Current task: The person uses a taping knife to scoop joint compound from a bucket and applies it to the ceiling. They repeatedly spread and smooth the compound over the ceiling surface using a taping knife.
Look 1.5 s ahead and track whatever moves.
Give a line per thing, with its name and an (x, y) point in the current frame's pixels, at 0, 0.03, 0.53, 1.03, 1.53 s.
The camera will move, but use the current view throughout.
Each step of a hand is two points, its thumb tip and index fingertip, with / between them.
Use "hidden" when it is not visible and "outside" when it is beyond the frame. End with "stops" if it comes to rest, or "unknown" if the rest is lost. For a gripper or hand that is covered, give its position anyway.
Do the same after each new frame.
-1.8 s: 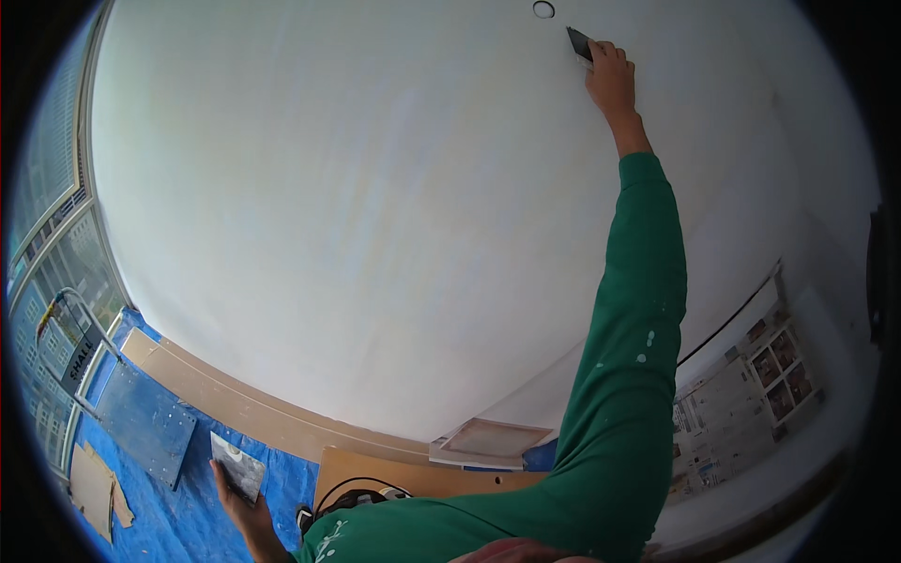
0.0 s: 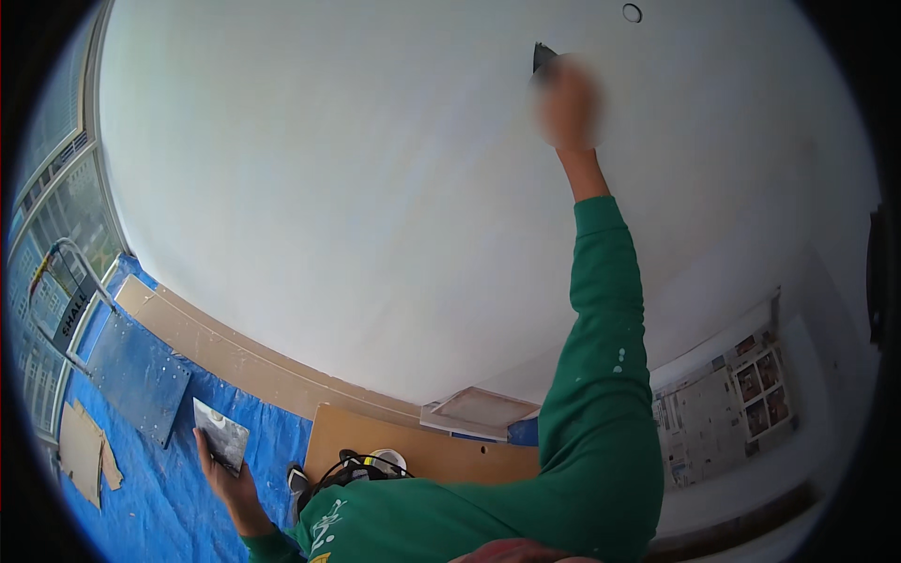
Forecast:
dark-handled metal taping knife: (545, 62) (538, 70) (471, 176) (351, 278) (316, 327)
compound-smeared metal taping knife: (221, 436) (220, 437) (198, 463) (215, 439) (285, 324)
left hand: (208, 447)/(195, 426) (207, 447)/(194, 426) (200, 476)/(173, 457) (176, 441)/(194, 418) (234, 323)/(260, 310)
right hand: (557, 80)/(561, 57) (548, 93)/(552, 69) (464, 195)/(473, 167) (371, 274)/(363, 277) (325, 351)/(316, 321)

